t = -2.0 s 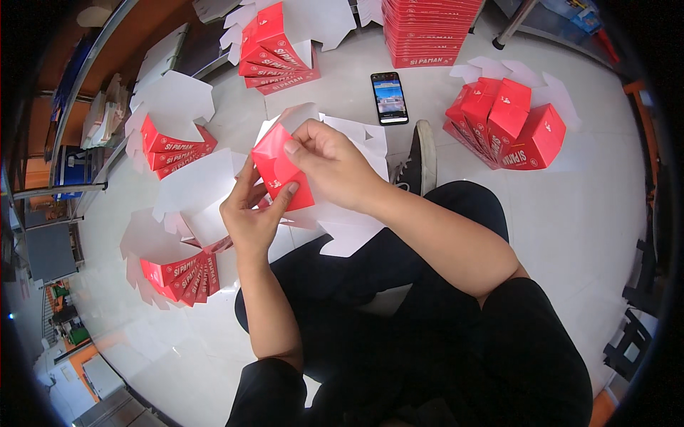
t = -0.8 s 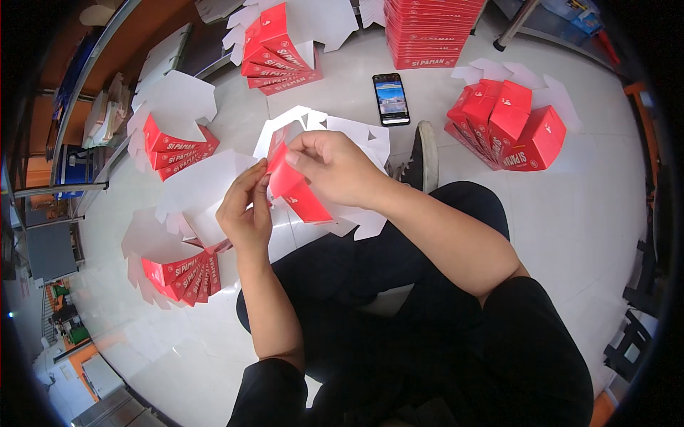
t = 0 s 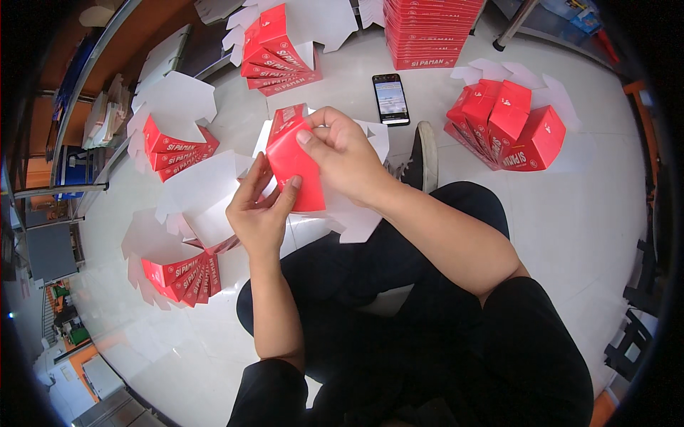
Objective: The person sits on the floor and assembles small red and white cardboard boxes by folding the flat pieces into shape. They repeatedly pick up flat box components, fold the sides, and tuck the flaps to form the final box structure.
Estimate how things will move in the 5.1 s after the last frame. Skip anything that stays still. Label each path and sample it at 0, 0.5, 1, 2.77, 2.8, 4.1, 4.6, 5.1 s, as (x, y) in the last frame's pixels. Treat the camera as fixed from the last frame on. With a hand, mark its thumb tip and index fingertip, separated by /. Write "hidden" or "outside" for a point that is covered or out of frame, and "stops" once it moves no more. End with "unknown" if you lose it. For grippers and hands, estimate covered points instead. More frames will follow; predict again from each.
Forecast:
red and white cardboard box: (305, 171) (297, 167) (295, 159) (224, 155) (222, 158) (198, 203) stops
red and white cardboard box: (376, 139) (376, 139) (376, 139) (376, 139) (376, 139) (313, 154) (342, 192) (282, 151)
left hand: (294, 178)/(259, 153) (281, 183)/(245, 156) (270, 185)/(230, 157) (143, 223)/(158, 185) (140, 223)/(156, 185) (168, 207)/(165, 207) (299, 237)/(303, 221) (288, 201)/(284, 187)
right hand: (298, 137)/(294, 130) (293, 159)/(283, 144) (279, 183)/(284, 145) (299, 177)/(289, 171) (297, 176)/(288, 170) (321, 208)/(324, 197) (376, 180)/(378, 181) (308, 225)/(300, 198)

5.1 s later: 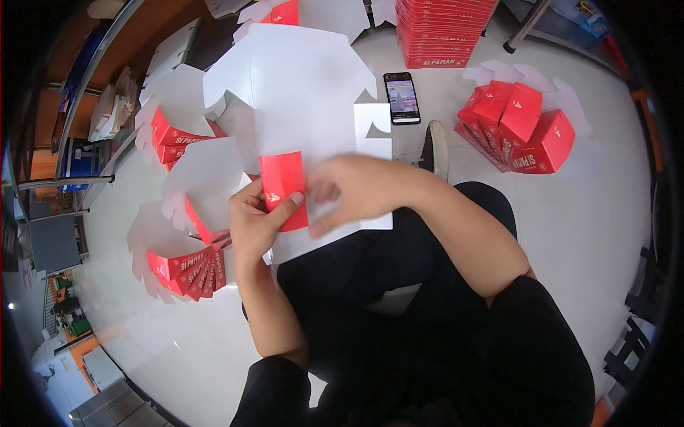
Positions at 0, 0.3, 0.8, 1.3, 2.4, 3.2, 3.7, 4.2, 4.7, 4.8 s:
red and white cardboard box: (299, 144) (302, 156) (317, 149) (315, 145) (304, 145) (323, 141) (338, 141) (319, 150) (323, 181) (320, 176)
left hand: (300, 196)/(295, 182) (302, 192)/(294, 176) (293, 179)/(270, 152) (297, 174)/(268, 151) (292, 172)/(260, 151) (302, 172)/(271, 147) (317, 179)/(276, 145) (302, 180)/(264, 137) (313, 194)/(293, 146) (300, 185)/(279, 146)
right hand: (319, 220)/(312, 193) (307, 137)/(314, 131) (309, 168)/(325, 157) (310, 157)/(323, 148) (304, 153)/(312, 136) (299, 152)/(311, 141) (299, 168)/(306, 153) (304, 171)/(308, 151) (300, 134)/(300, 171) (299, 137)/(296, 168)

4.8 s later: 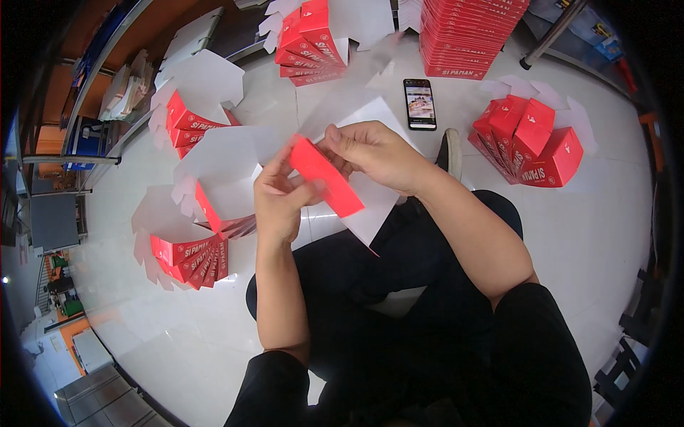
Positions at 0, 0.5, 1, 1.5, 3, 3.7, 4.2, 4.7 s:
red and white cardboard box: (342, 171) (274, 117) (317, 123) (300, 112) (313, 125) (315, 124) (295, 122) (328, 124)
left hand: (318, 179)/(300, 138) (252, 168)/(228, 148) (298, 166)/(271, 139) (286, 164)/(260, 147) (304, 175)/(266, 144) (307, 170)/(267, 133) (249, 163)/(205, 149) (289, 172)/(245, 131)
right hand: (326, 130)/(317, 161) (329, 166)/(319, 159) (325, 164)/(322, 156) (335, 176)/(313, 145) (312, 178)/(319, 169) (318, 161)/(324, 149) (317, 205)/(314, 182) (320, 172)/(329, 172)

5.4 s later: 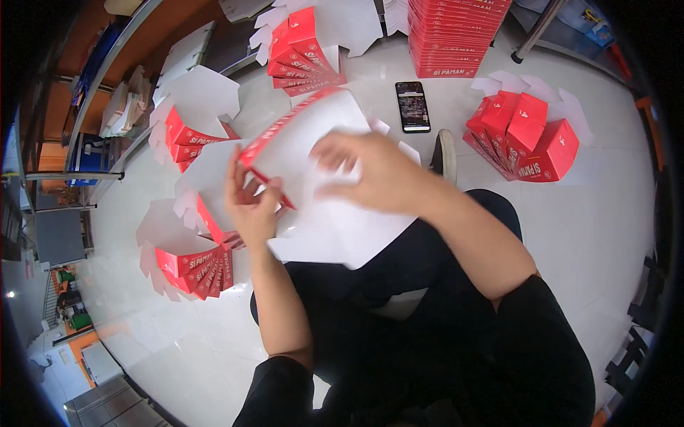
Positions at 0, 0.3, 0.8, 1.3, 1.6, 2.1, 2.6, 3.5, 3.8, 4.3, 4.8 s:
red and white cardboard box: (212, 194) (212, 194) (212, 194) (212, 194) (212, 194) (212, 194) (212, 194) (212, 194) (212, 194) (211, 192) (221, 221)
red and white cardboard box: (321, 181) (300, 186) (298, 183) (303, 185) (304, 187) (291, 199) (293, 186) (304, 137) (310, 138) (319, 146) (319, 146)
left hand: (275, 184)/(241, 149) (219, 203)/(200, 162) (221, 209)/(188, 167) (230, 215)/(201, 165) (234, 212)/(213, 162) (217, 195)/(232, 157) (220, 192)/(224, 156) (176, 197)/(181, 175) (171, 200)/(174, 186) (241, 188)/(207, 183) (239, 210)/(215, 213)
right hand: (322, 196)/(319, 158) (362, 127)/(349, 91) (359, 164)/(343, 145) (357, 155)/(352, 130) (361, 157)/(354, 120) (358, 180)/(335, 122) (326, 177)/(326, 148) (362, 115)/(377, 103) (373, 123)/(374, 128) (378, 112)/(389, 121) (423, 164)/(433, 136)

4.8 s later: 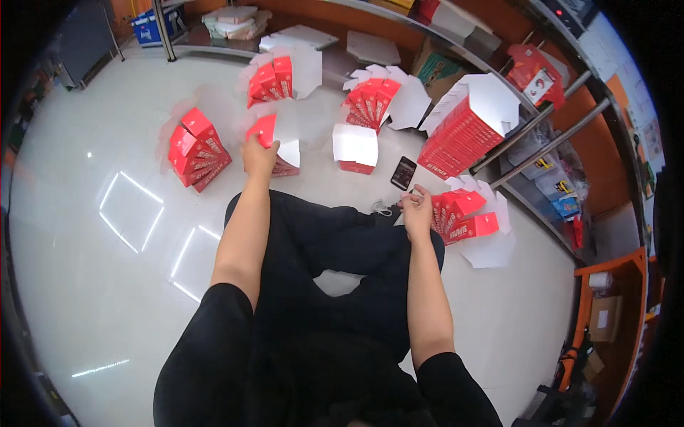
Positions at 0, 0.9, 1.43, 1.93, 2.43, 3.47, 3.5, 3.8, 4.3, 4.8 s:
red and white cardboard box: (269, 133) (160, 51) (183, 101) (194, 121) (277, 235) (278, 218) (279, 221) (257, 224) (312, 196) (295, 212)
red and white cardboard box: (286, 158) (286, 158) (286, 158) (286, 158) (276, 141) (318, 136) (312, 144) (269, 187) (260, 192) (256, 193)
left hand: (277, 142)/(259, 131) (124, 61)/(143, 58) unknown
right hand: (402, 194)/(414, 187) (386, 209)/(393, 204) (317, 112)/(330, 89) (306, 188)/(317, 185) (292, 173)/(306, 168) (352, 149)/(360, 143) (347, 159)/(355, 151) (316, 189)/(321, 179) (310, 189)/(311, 189) (298, 208)/(296, 199)

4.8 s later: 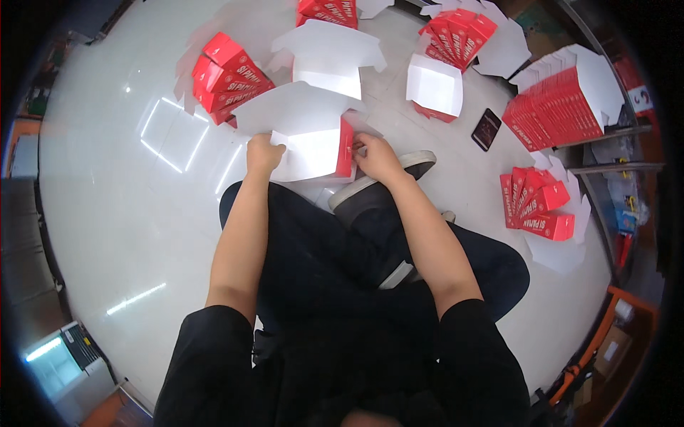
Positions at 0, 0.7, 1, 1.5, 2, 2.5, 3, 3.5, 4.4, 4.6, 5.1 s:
red and white cardboard box: (354, 155) (348, 154) (349, 150) (349, 143) (348, 137) (349, 135) (343, 148) (329, 165) (328, 171) stops
red and white cardboard box: (305, 139) (306, 140) (307, 136) (307, 132) (305, 128) (307, 128) (305, 136) (297, 127) (291, 130) stops
left hand: (281, 147)/(274, 137) (274, 144)/(266, 132) (275, 142)/(266, 132) (275, 142)/(266, 135) (274, 141)/(266, 132) (272, 136)/(265, 127) (276, 128)/(263, 126) (334, 134)/(326, 129) (331, 136)/(322, 133) (330, 137)/(319, 134) (328, 142)/(322, 136)
right hand: (358, 150)/(356, 138) (349, 171)/(349, 142) (346, 175)/(347, 146) (347, 165)/(349, 146) (353, 154)/(351, 145) (348, 155)/(352, 145) (345, 170)/(347, 156) (343, 160)/(340, 160) stops

